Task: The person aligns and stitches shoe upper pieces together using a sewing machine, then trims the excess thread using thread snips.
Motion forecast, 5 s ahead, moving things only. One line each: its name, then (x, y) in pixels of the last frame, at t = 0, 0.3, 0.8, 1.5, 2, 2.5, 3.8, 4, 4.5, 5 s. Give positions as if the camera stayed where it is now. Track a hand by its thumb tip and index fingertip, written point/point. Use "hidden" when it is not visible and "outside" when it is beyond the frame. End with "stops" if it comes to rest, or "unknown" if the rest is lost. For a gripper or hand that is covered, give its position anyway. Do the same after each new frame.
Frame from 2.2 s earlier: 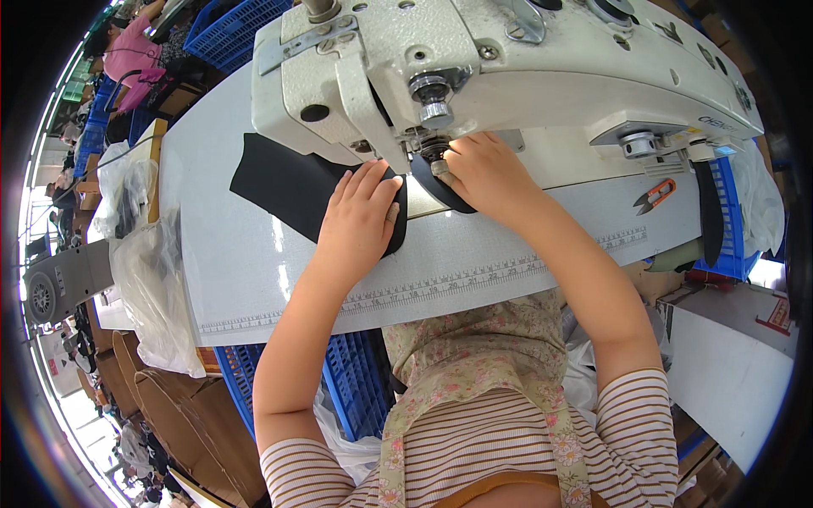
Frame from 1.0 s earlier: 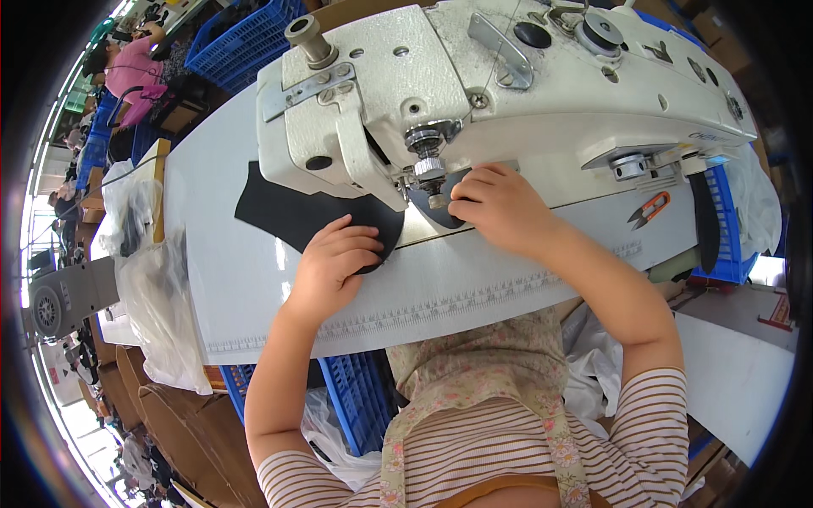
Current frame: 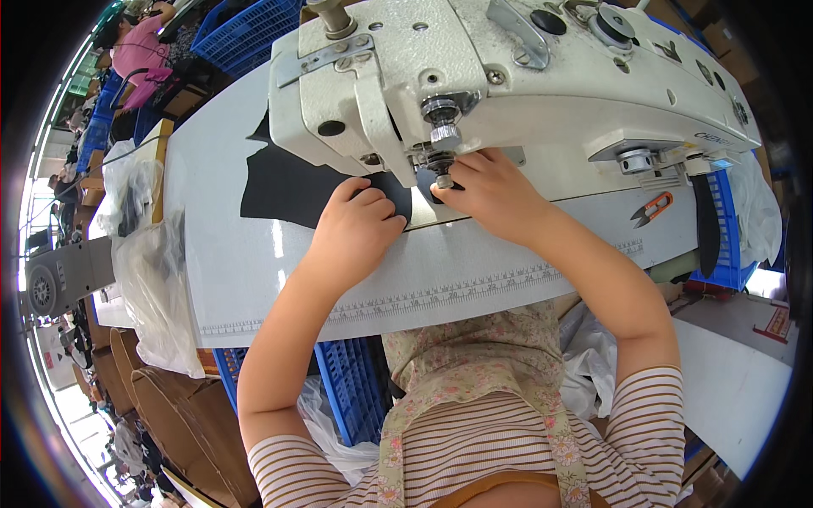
black fabric shoe upper piece: (305, 190) (303, 186) (299, 175) (304, 181) (302, 181) (298, 173) (310, 182) (305, 172) (275, 202) (295, 215)
left hand: (382, 233)/(396, 223) (387, 220)/(391, 218) (388, 204)/(393, 192) (393, 213)/(393, 213) (400, 208)/(399, 199) (375, 201)/(380, 186) (400, 206)/(397, 201) (391, 205)/(399, 184) (368, 209)/(377, 186) (382, 222)/(388, 203)
right hand: (460, 201)/(452, 192) (456, 196)/(449, 188) (445, 190)/(444, 183) (440, 194)/(445, 194) (424, 195)/(426, 187) (454, 171)/(456, 168) (429, 201)/(435, 200) (443, 194)/(443, 189) (466, 184)/(460, 177) (457, 197)/(453, 190)

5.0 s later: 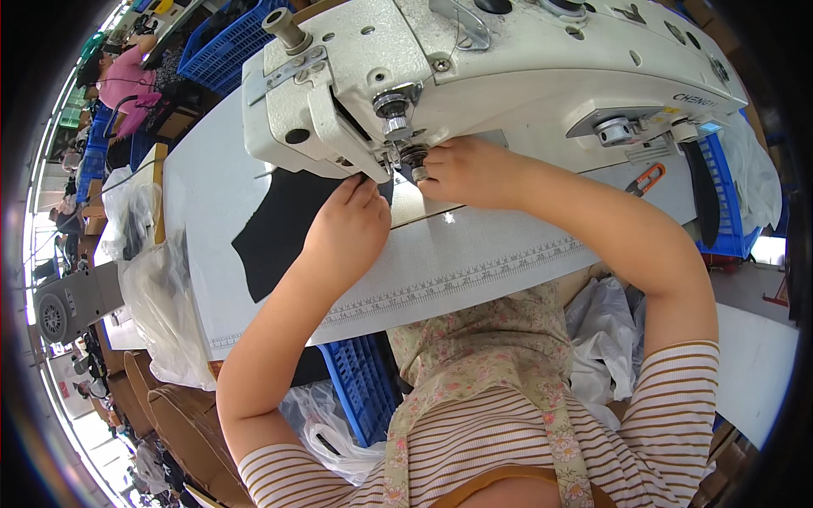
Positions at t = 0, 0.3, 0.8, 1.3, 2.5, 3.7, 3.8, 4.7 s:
black fabric shoe upper piece: (288, 222) (293, 222) (294, 218) (297, 217) (299, 212) (316, 199) stops
black fabric shoe upper piece: hidden (424, 163) (451, 145) (454, 144) (463, 140) (479, 140) (480, 139) (474, 145)
left hand: (372, 221)/(376, 203) (377, 225)/(380, 209) (378, 222)/(379, 211) (377, 212)/(378, 205) (367, 239)/(363, 222) (383, 228)/(386, 221) (383, 228)/(386, 220) (388, 232)/(392, 219)

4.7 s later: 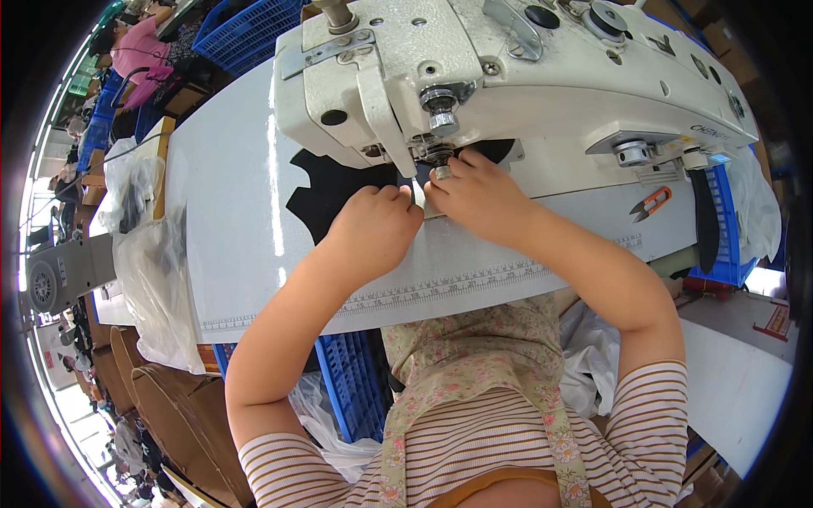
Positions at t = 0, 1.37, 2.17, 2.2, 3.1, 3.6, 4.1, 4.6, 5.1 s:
black fabric shoe upper piece: (333, 189) (330, 194) (334, 191) (334, 191) (349, 187) (358, 183) (354, 181) (371, 184) (370, 179)
black fabric shoe upper piece: (492, 150) hidden (496, 152) (496, 152) (484, 154) (481, 159) (479, 157) (474, 155) (471, 152)
right hand: (448, 201)/(445, 197) (480, 166)/(473, 156) (453, 204)/(457, 197) (453, 205)/(456, 198) (436, 200)/(436, 177) (447, 212)/(443, 196) (438, 207)/(438, 197) (446, 210)/(446, 203) (442, 210)/(442, 203)

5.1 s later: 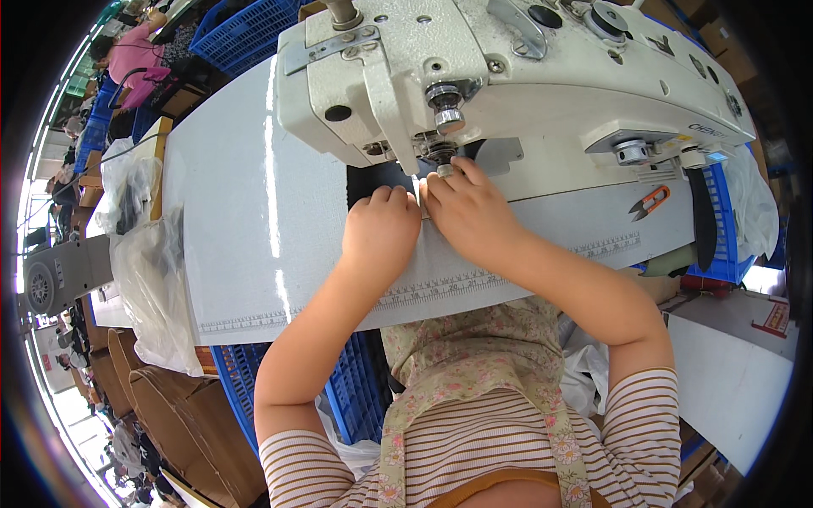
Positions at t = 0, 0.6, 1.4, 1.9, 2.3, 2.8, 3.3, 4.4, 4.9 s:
black fabric shoe upper piece: (368, 179) (357, 177) (357, 171) stops
black fabric shoe upper piece: (470, 151) (464, 153) (430, 169) (429, 169) (473, 146) (472, 149) hidden (472, 150) (469, 156)
left hand: (400, 220)/(402, 211) (390, 206)/(394, 198) (397, 203)/(416, 179) (400, 197)/(401, 191) (393, 199)/(396, 192) (399, 191)/(412, 181) (402, 188)/(411, 175) (393, 191)/(396, 182) (392, 197)/(394, 185)
right hand: (441, 209)/(441, 203) (436, 208)/(434, 193) (469, 180)/(465, 173) (461, 190)/(461, 184) (449, 189)/(451, 184) (443, 192)/(446, 186) (465, 166)/(465, 162) (443, 195)/(444, 191) (434, 199)/(436, 197)

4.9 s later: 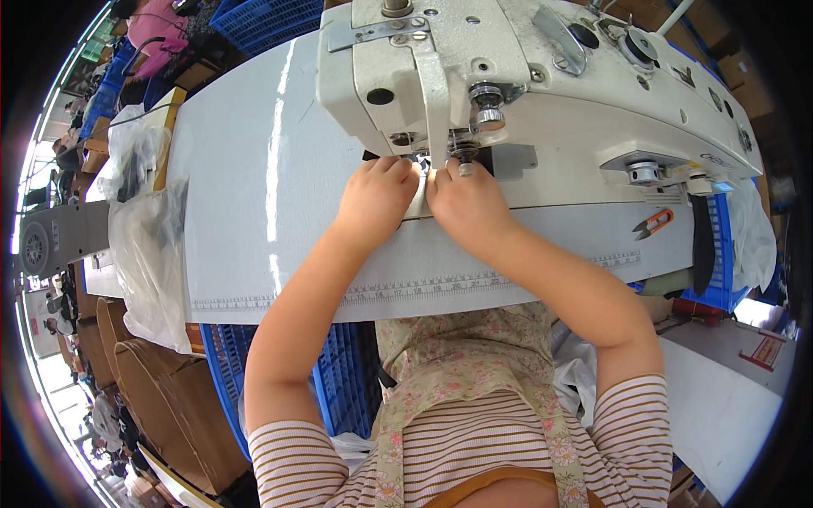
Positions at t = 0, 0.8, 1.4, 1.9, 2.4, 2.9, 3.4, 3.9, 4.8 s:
black fabric shoe upper piece: (371, 156) hidden hidden (356, 151) (376, 161) (383, 160) (393, 164) (405, 163) (408, 163)
black fabric shoe upper piece: (484, 159) (472, 162) (476, 156) (473, 155) (470, 154) (467, 154) (456, 158) (444, 162) (441, 166)
left hand: (404, 191)/(407, 179) (398, 185)/(400, 178) (391, 158)/(392, 149) (392, 182)/(408, 166) (392, 196)/(403, 176) (405, 199)/(404, 198) (388, 197)/(393, 185) (413, 207)/(412, 202) (407, 195)/(408, 188)
right hand: (445, 197)/(447, 195) (430, 196)/(432, 192) (439, 195)/(439, 190) (461, 175)/(465, 177) (459, 178)/(461, 177) (448, 197)/(451, 196) (468, 181)/(468, 174) (444, 199)/(445, 196) (459, 189)/(461, 185)

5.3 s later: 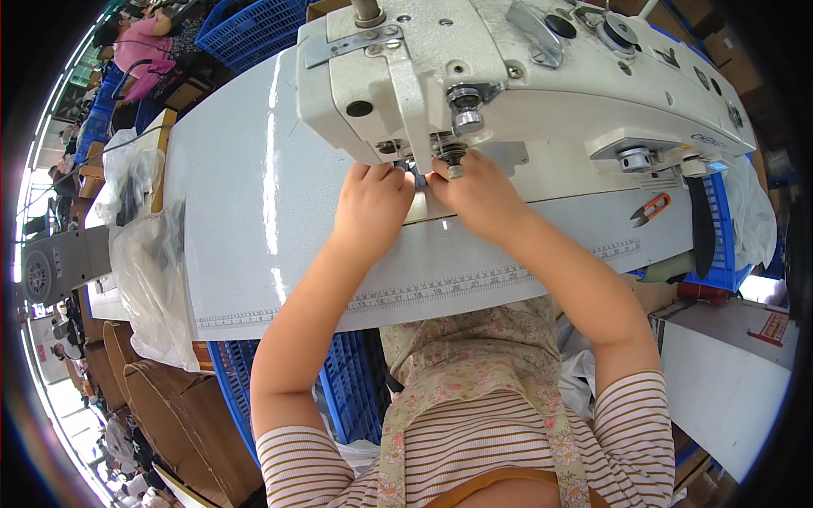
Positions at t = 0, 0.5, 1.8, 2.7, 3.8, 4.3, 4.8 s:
black fabric shoe upper piece: (403, 166) (400, 167) hidden hidden hidden (251, 125) (165, 254)
black fabric shoe upper piece: (424, 179) (424, 181) hidden hidden hidden (293, 144) (224, 285)
left hand: (400, 194)/(401, 190) (398, 198)/(403, 184) (393, 187)/(396, 173) (390, 182)/(392, 175) (379, 168)/(378, 157) (296, 172)/(298, 163) (197, 297)/(193, 274)
right hand: (445, 191)/(449, 189) (449, 190)/(447, 184) (450, 177)/(449, 173) (448, 183)/(444, 176) (448, 184)/(433, 166) (479, 196)/(473, 189) (647, 221)/(643, 203)

